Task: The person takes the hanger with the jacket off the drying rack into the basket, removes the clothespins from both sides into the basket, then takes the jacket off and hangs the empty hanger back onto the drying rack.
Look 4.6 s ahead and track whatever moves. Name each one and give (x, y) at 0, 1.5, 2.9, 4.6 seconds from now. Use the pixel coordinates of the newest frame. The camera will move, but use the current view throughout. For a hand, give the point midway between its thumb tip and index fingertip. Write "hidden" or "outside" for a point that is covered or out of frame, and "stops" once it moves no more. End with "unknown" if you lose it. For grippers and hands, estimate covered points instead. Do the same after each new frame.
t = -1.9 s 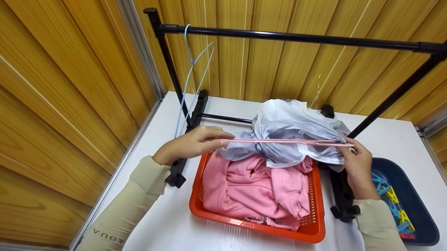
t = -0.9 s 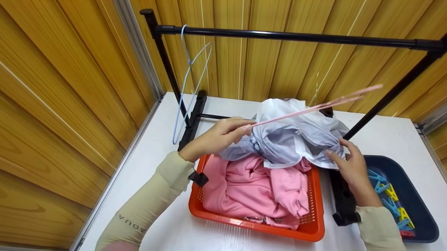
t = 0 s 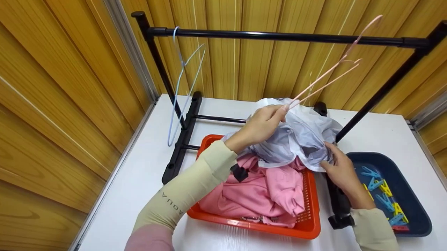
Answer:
pink clothes hanger: (331, 73) (344, 95) stops
grey and white jacket: (295, 136) (282, 139) (283, 155) (277, 173)
left hand: (289, 117) (291, 147) (294, 171) (284, 159)
right hand: (327, 154) (308, 163) (300, 153) (309, 164)

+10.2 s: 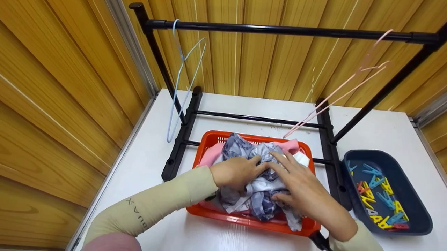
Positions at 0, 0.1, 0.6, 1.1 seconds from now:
left hand: (261, 182) (262, 179) (250, 180) (249, 182)

